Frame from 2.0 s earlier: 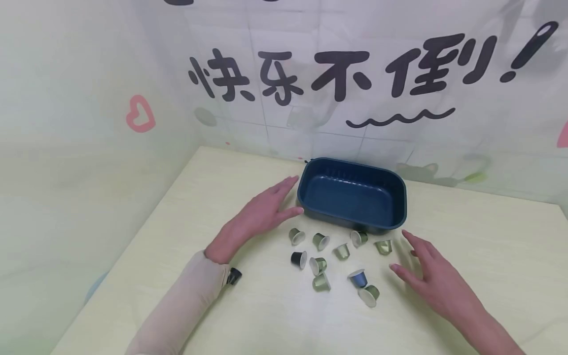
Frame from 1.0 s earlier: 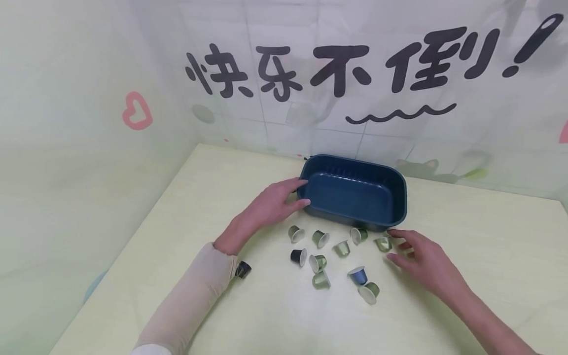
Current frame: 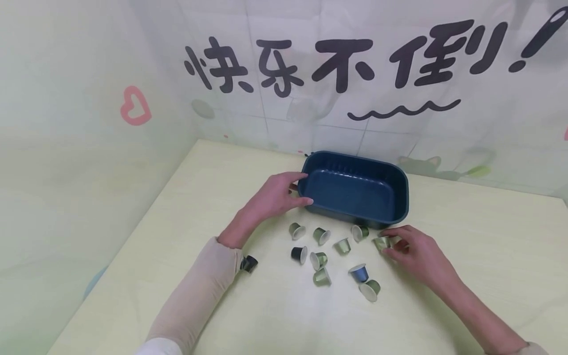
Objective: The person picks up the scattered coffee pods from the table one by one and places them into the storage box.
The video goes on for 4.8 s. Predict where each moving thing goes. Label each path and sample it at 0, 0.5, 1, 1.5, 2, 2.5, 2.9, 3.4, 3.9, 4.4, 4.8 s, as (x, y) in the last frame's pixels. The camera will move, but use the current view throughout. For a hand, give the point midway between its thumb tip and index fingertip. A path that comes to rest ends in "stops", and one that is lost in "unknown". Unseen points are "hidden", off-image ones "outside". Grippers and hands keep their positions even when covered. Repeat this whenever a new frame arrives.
light green coffee pod: (382, 243) (383, 243) (386, 243) (389, 240) (389, 235) (390, 226) (388, 215) (383, 206) (385, 195) (380, 185) (374, 183)
right hand: (374, 244) (375, 244) (379, 244) (379, 241) (380, 236) (380, 224) (378, 215) (373, 205) (377, 193) (372, 183) (365, 181)

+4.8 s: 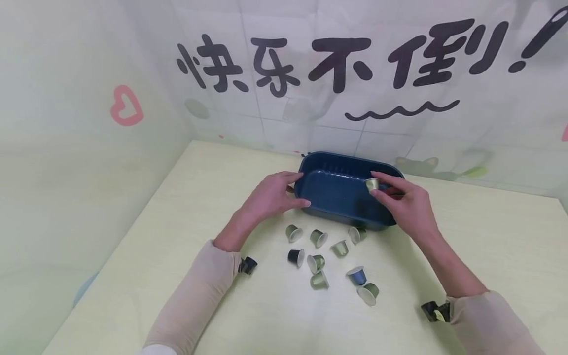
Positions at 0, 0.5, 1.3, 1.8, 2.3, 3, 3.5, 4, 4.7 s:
light green coffee pod: (372, 184) (366, 180) (357, 177) (352, 178) (350, 178) (347, 178) (346, 177) (345, 178) (344, 182)
right hand: (363, 182) (357, 177) (348, 176) (342, 177) (340, 179) (338, 180) (338, 178) (338, 181) (336, 184)

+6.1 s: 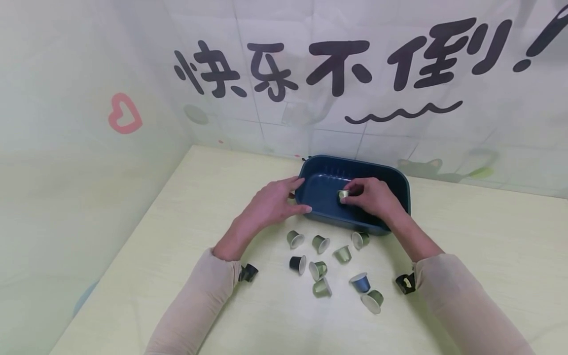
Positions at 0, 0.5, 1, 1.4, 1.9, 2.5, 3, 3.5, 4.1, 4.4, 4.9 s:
right hand: (336, 197) (336, 196) (337, 192) (339, 190) (342, 189) (345, 192) (351, 197) (357, 204) (364, 212) (365, 217) (364, 224)

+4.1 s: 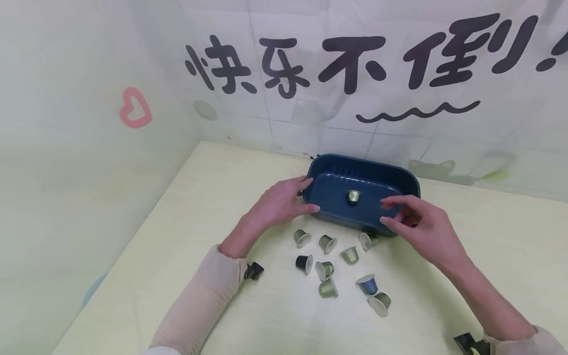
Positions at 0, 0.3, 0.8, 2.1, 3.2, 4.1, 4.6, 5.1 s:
olive green coffee pod: (367, 240) (367, 240) (367, 240) (367, 240) (366, 246) (366, 253) stops
right hand: (374, 213) (374, 218) (374, 225) (368, 245) (361, 251) (355, 253) stops

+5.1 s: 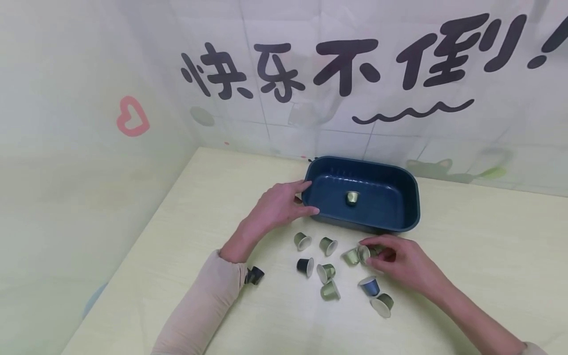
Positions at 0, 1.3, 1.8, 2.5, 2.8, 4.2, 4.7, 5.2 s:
olive green coffee pod: (367, 253) (376, 249) (383, 242) (389, 234) (391, 230) (389, 210) (387, 201) (386, 197)
right hand: (356, 254) (365, 248) (369, 242) (377, 232) (379, 228) (378, 207) (376, 198) (374, 193)

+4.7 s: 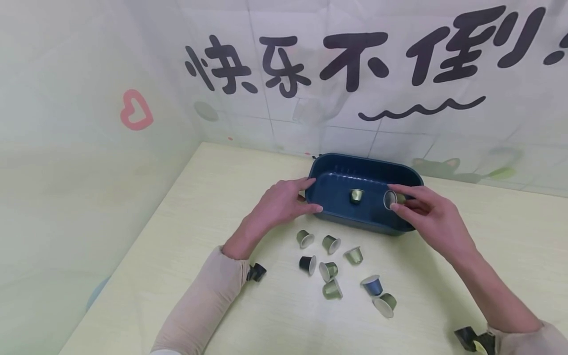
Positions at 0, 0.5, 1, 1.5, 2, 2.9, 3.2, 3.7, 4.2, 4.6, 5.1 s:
olive green coffee pod: (393, 200) (392, 196) (391, 192) (383, 190) (383, 189) (379, 189) (376, 191) (374, 191) (372, 191) (371, 192) (368, 193)
right hand: (381, 196) (380, 192) (378, 188) (372, 186) (372, 185) (366, 186) (364, 189) (362, 189) (361, 190) (359, 190) (356, 192)

